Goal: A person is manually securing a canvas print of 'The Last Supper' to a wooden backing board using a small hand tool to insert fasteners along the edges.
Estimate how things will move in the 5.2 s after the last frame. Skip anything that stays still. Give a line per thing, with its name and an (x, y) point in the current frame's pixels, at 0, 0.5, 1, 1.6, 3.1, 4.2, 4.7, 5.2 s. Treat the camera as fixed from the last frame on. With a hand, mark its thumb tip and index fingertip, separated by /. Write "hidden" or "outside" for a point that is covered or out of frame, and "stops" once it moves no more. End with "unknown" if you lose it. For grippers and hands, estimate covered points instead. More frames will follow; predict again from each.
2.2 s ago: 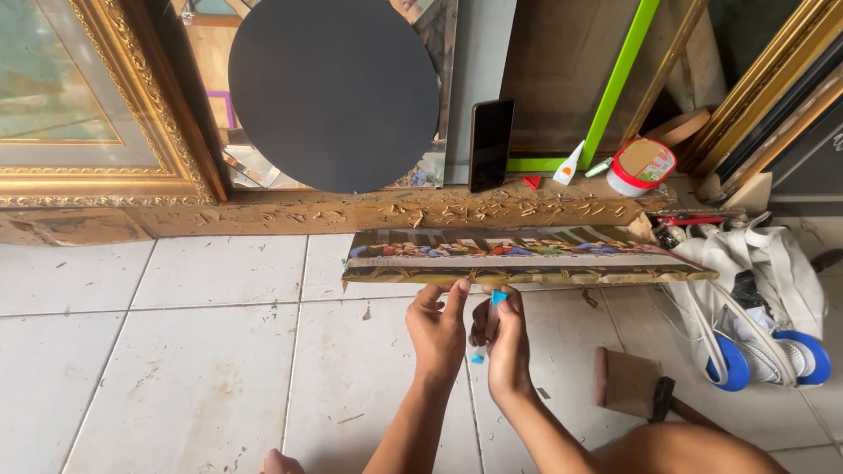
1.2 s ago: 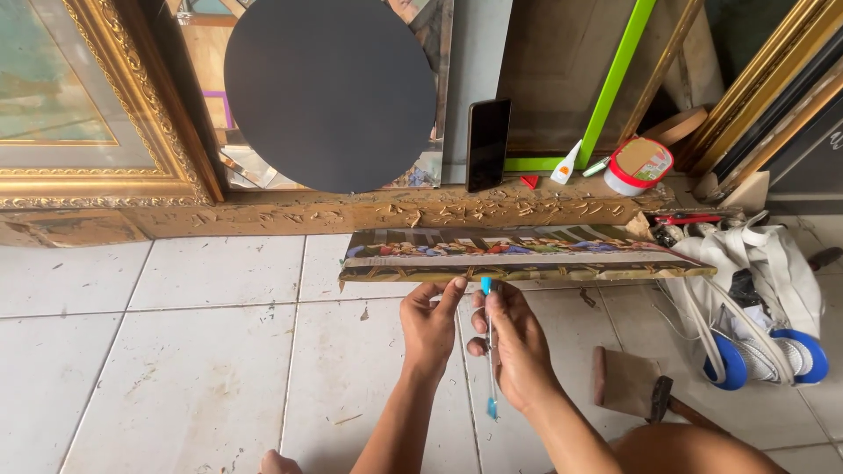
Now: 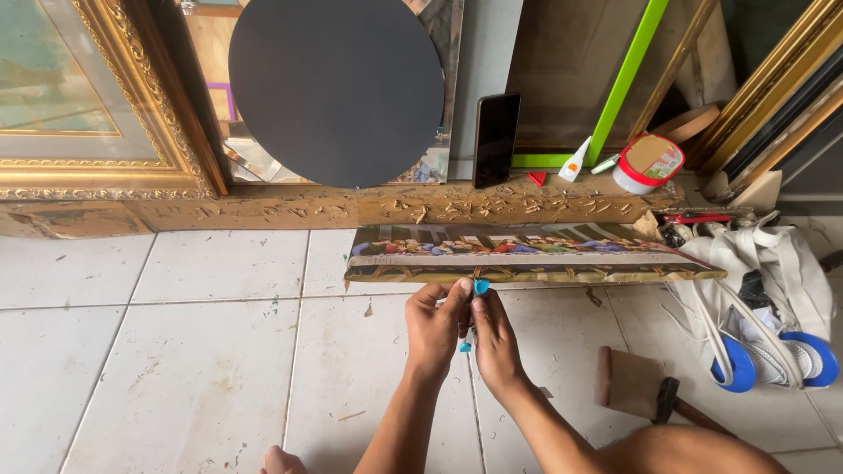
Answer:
small blue and metal stapler: (473, 315) (473, 317) (473, 317) (473, 322) (510, 316) (503, 309) (497, 304) (494, 305)
right hand: (478, 301)/(457, 298) (479, 301)/(457, 299) (478, 301)/(456, 299) (477, 295)/(453, 304) (508, 295)/(507, 298) (484, 292)/(477, 290) (482, 298)/(476, 291) (497, 311)/(487, 299)

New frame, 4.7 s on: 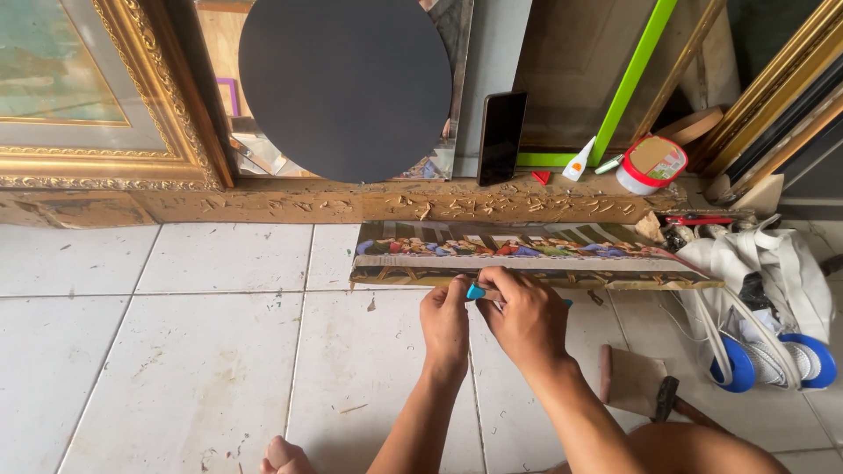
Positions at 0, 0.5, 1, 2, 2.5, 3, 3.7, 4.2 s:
small blue and metal stapler: (501, 296) (498, 298) (500, 293) (503, 280) (508, 322) (495, 333) (503, 340) (481, 312)
left hand: (466, 275)/(470, 297) (466, 284)/(471, 302) (467, 269)/(477, 289) (469, 263)/(481, 285) (470, 257)/(469, 276) (473, 262)/(470, 273) (472, 268)/(477, 278) (469, 268)/(475, 281)
right hand: (486, 291)/(480, 284) (500, 304)/(491, 291) (502, 286)/(487, 277) (493, 282)/(496, 271) (510, 298)/(526, 273) (488, 314)/(511, 302) (490, 303)/(480, 290) (489, 290)/(464, 290)

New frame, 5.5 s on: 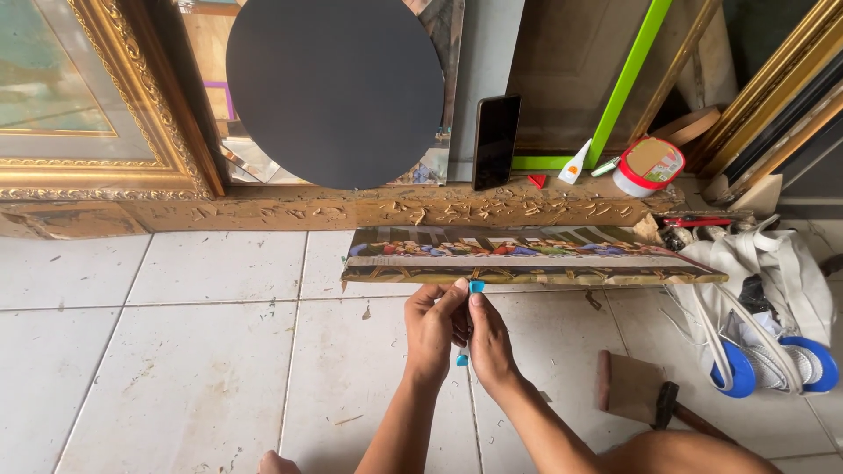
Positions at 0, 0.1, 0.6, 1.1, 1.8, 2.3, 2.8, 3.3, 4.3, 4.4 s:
small blue and metal stapler: (469, 323) (469, 322) (469, 325) (467, 328) (481, 296) (502, 299) (513, 304) (516, 305) (454, 340) (452, 338)
left hand: (460, 283)/(466, 298) (460, 282)/(466, 298) (457, 283)/(465, 300) (452, 288)/(462, 304) (460, 284)/(467, 296) (473, 270)/(482, 285) (473, 279)/(471, 296) (474, 285)/(466, 296) (403, 298)/(411, 296) (404, 300)/(405, 304)
right hand: (476, 287)/(457, 319) (474, 288)/(453, 321) (473, 286)/(451, 322) (473, 293)/(455, 327) (488, 292)/(479, 282) (492, 292)/(496, 278) (500, 295)/(500, 285) (501, 299)/(501, 288) (451, 301)/(446, 314) (436, 294)/(442, 309)

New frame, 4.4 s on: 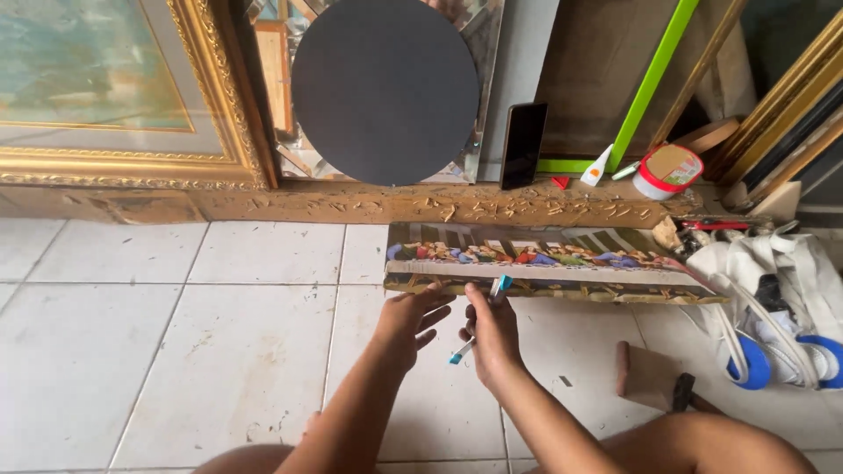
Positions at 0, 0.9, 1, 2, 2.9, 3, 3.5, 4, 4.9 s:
small blue and metal stapler: (479, 323) (482, 293) (483, 293) (483, 317) (471, 310) (466, 311) (464, 307) stops
left hand: (436, 286)/(435, 292) (454, 263)/(450, 278) (459, 266)/(454, 277) (458, 265)/(455, 278) (464, 266)/(459, 276) (463, 267)/(459, 279) (464, 269)/(461, 281) (463, 269)/(460, 280) (462, 262)/(459, 275)
right hand: (466, 282)/(470, 296) (468, 268)/(468, 283) (463, 267)/(464, 281) (512, 291)/(513, 282) (482, 281)/(464, 303) (473, 285)/(457, 307) (471, 280)/(465, 304) (470, 279)/(459, 304) (469, 264)/(453, 297)

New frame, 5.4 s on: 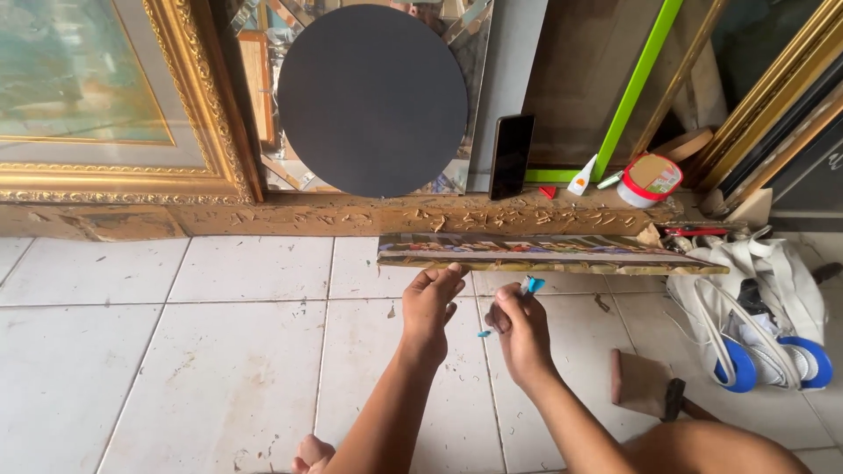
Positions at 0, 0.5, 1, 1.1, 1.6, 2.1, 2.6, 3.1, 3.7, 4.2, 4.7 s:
small blue and metal stapler: (512, 305) (495, 315) (449, 308) (450, 307) (447, 305) (454, 325) (462, 343) (448, 319) (430, 315) stops
left hand: (458, 264)/(456, 276) (460, 272)/(453, 282) (413, 272)/(411, 281) (413, 271)/(413, 281) (425, 276)/(425, 290) (419, 274)/(425, 288) (421, 271)/(426, 283) (425, 270)/(428, 284) (421, 275)/(428, 290) (420, 276)/(425, 290) (416, 273)/(416, 283)
right hand: (497, 289)/(502, 309) (495, 293)/(484, 300) (435, 278)/(436, 298) (431, 274)/(439, 294) (422, 279)/(426, 305) (476, 306)/(467, 293) (467, 298)/(458, 300) (454, 291)/(437, 279) (437, 284)/(424, 311) (434, 282)/(418, 311) (438, 284)/(415, 322)

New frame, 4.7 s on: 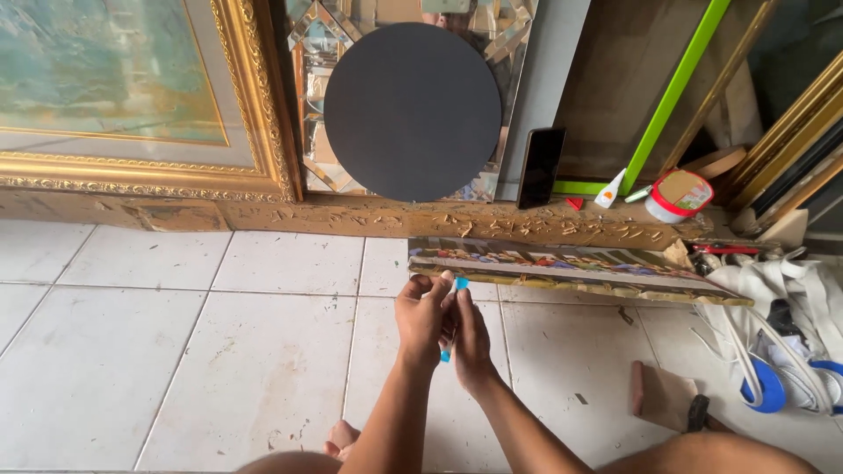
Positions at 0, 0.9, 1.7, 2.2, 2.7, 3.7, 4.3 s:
Last Supper canvas print on board: (566, 271) (564, 267) (559, 266) (560, 271) (568, 282) (552, 260) (551, 258)
small blue and metal stapler: (453, 317) (490, 313) (445, 337) (445, 353) (453, 379) (441, 272) (422, 336)
left hand: (443, 275)/(442, 285) (431, 270)/(436, 270) (404, 260)/(410, 269) (407, 255)/(401, 247) (413, 281)/(411, 271) (408, 250)/(408, 255) (397, 250)/(404, 247)
right hand: (466, 286)/(442, 322) (482, 274)/(484, 287) (432, 321)/(455, 315) (436, 324)/(453, 317) (427, 329)/(432, 327) (440, 264)/(432, 257) (410, 306)/(413, 294)

